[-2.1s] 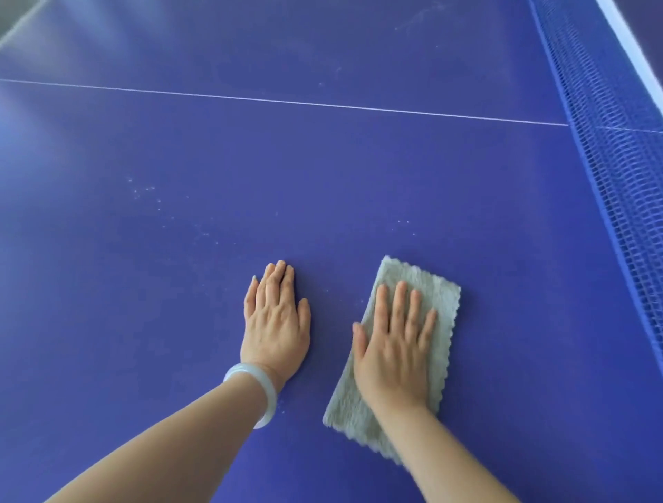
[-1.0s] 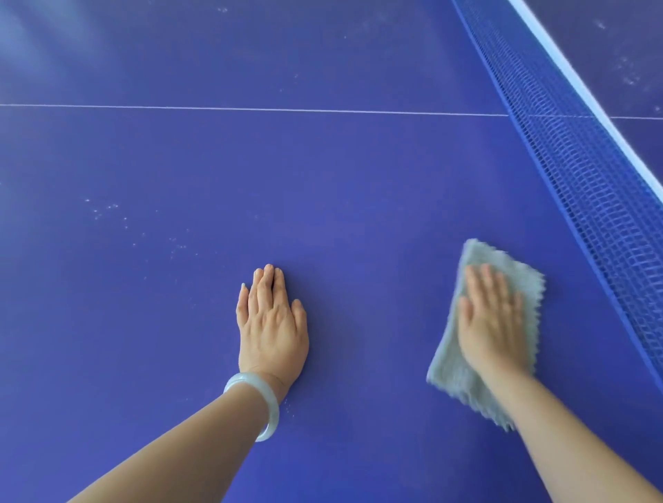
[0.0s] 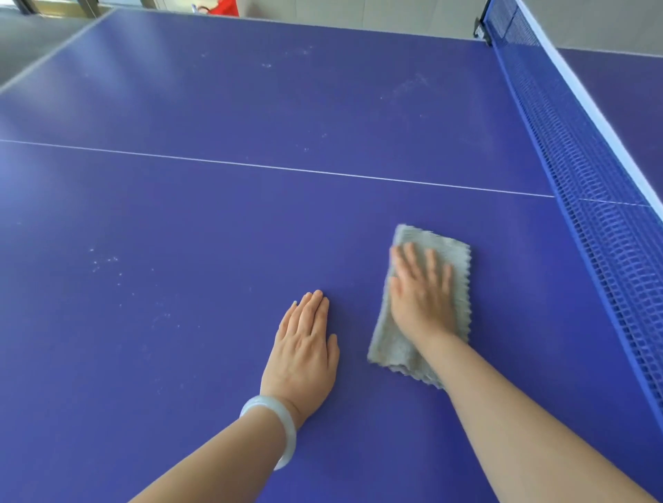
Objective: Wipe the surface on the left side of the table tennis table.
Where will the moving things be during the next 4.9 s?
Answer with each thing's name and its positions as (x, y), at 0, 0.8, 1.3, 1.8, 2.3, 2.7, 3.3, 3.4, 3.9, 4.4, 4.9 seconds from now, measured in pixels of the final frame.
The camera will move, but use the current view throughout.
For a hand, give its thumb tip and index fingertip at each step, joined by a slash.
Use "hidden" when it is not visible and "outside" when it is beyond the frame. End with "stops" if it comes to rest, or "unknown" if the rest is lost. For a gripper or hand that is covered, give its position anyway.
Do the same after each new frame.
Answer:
gray cleaning cloth: (424, 303) (347, 251) (413, 290) (546, 349) (604, 422) (489, 501) outside outside outside outside outside
left hand: (330, 334)/(323, 298) (330, 336)/(320, 307) (329, 338)/(322, 303) (329, 337)/(320, 303) (327, 335)/(319, 302) (326, 336)/(318, 301) (326, 336)/(327, 309) (328, 338)/(328, 311) outside outside outside
right hand: (395, 275)/(398, 245) (323, 241)/(314, 217) (386, 270)/(392, 242) (517, 314)/(534, 291) (583, 374)/(599, 349) (457, 459)/(458, 407) outside/(538, 464) outside/(564, 467) outside/(541, 478) outside outside

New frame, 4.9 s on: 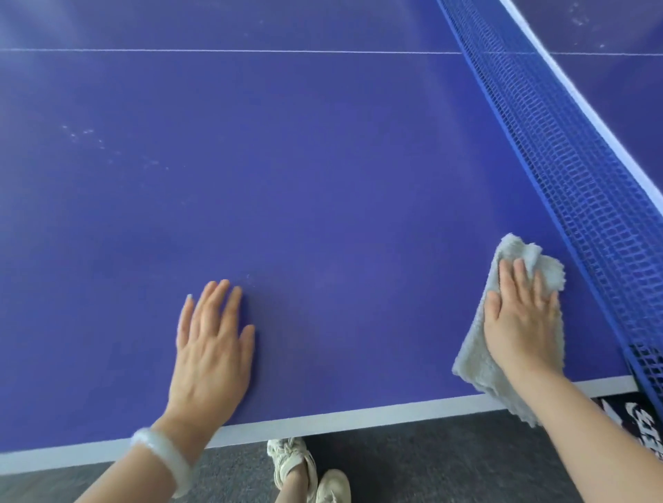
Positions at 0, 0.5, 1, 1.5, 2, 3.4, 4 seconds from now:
gray cleaning cloth: (514, 327) (365, 322) (269, 325) (237, 308) (223, 298) (193, 237) (226, 216)
left hand: (245, 326)/(232, 297) (222, 324)/(222, 296) (215, 319)/(218, 288) (91, 312)/(91, 280) (87, 313)/(82, 275) (122, 207)/(110, 179) (122, 208)/(114, 180)
right hand: (500, 288)/(511, 261) (336, 302)/(340, 263) (238, 305)/(253, 262) (206, 278)/(221, 247) (195, 264)/(223, 235) (160, 227)/(153, 202) (197, 203)/(191, 181)

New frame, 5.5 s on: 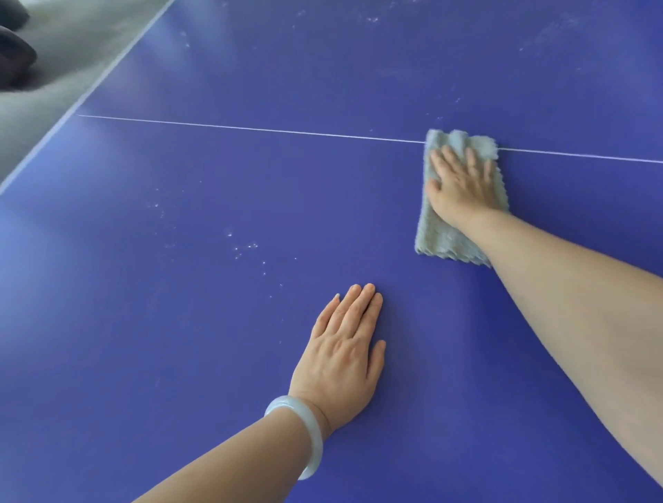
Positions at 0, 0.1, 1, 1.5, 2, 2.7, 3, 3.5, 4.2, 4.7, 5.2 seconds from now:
gray cleaning cloth: (461, 197) (417, 193) (426, 498) outside (419, 490) outside outside outside outside (203, 439) (221, 377)
left hand: (380, 338)/(374, 294) (380, 339)/(376, 294) (344, 350)/(358, 312) (271, 469)/(274, 406) (271, 478)/(276, 403) (257, 472)/(273, 419) outside/(155, 460) outside/(142, 450) outside/(140, 487) (228, 422)/(233, 367) (246, 366)/(255, 319)
right hand: (434, 177)/(436, 150) (386, 179)/(382, 153) (384, 458)/(398, 395) (361, 484)/(377, 415) (393, 441)/(415, 389) outside outside outside/(390, 479) outside/(335, 476) (383, 384)/(418, 352) (380, 382)/(409, 349)

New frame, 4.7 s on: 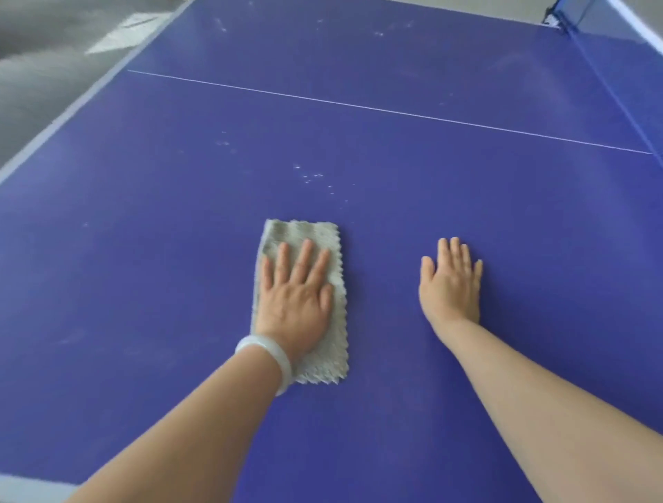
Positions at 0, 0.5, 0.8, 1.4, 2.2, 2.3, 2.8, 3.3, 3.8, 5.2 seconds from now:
gray cleaning cloth: (300, 300) (305, 261) (358, 286) (318, 228) (252, 160) (254, 179) (249, 150) (324, 135) (281, 224) (215, 157)
left hand: (324, 283)/(322, 246) (327, 251)/(330, 218) (383, 285)/(397, 254) (336, 220)/(336, 189) (270, 149)/(269, 128) (273, 169)/(269, 146) (265, 137)/(259, 117) (340, 127)/(346, 109) (301, 216)/(300, 190) (230, 145)/(228, 123)
right hand: (429, 258)/(448, 240) (427, 257)/(441, 241) (417, 265)/(439, 245) (402, 188)/(415, 172) (379, 171)/(404, 164) (379, 171)/(404, 163) (380, 173)/(405, 163) (378, 177)/(404, 168) (375, 174)/(401, 164) (309, 167)/(324, 155)

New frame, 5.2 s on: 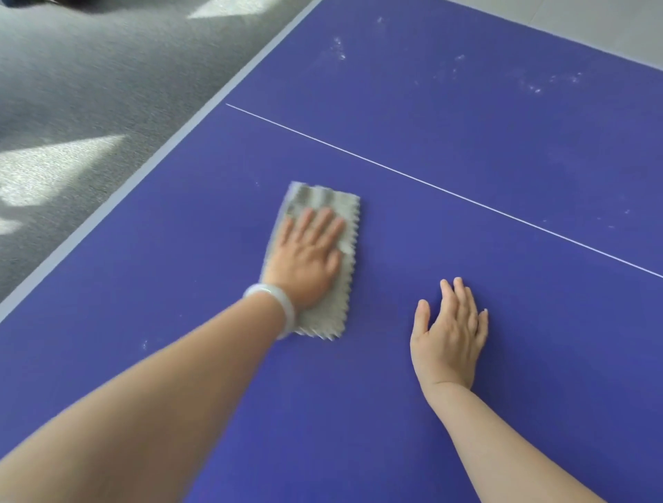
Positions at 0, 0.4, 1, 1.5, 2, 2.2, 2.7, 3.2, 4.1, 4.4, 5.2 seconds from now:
gray cleaning cloth: (312, 259) (295, 350) (300, 281) (251, 169) (228, 243) (262, 254) (303, 386) (292, 394) (281, 474) outside outside
left hand: (334, 251)/(337, 217) (323, 335)/(318, 289) (328, 279)/(343, 243) (275, 158)/(275, 134) (252, 225)/(245, 193) (279, 246)/(292, 214) (332, 397)/(342, 342) (320, 390)/(334, 340) (313, 464)/(311, 400) outside outside/(202, 482)
right hand: (426, 305)/(448, 286) (413, 306)/(446, 282) (362, 230)/(373, 215) (350, 235)/(370, 211) (346, 236)/(370, 213) (350, 236)/(371, 214) (353, 232)/(368, 215) (446, 415)/(467, 381) (457, 444)/(481, 411) (459, 444)/(477, 412) outside/(330, 482)

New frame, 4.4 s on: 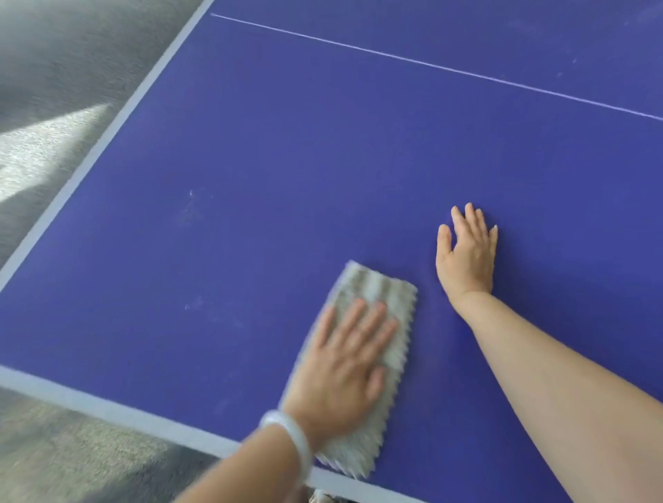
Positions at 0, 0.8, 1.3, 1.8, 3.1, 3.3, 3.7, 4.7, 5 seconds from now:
gray cleaning cloth: (352, 365) (249, 320) (237, 393) (275, 383) outside (23, 324) (164, 281) (124, 227) (225, 275)
left hand: (375, 368)/(386, 318) (270, 303)/(260, 261) (262, 393)/(260, 339) (304, 375)/(298, 323) (13, 316)/(12, 273) (57, 303)/(43, 263) (180, 279)/(198, 243) (148, 214)/(143, 181) (252, 280)/(267, 241)
right hand: (446, 227)/(458, 210) (324, 285)/(353, 258) (318, 286)/(352, 260) (320, 284)/(353, 258) (219, 282)/(249, 256) (222, 282)/(251, 256) (203, 271)/(248, 252) (197, 273)/(232, 248) (265, 224)/(289, 195)

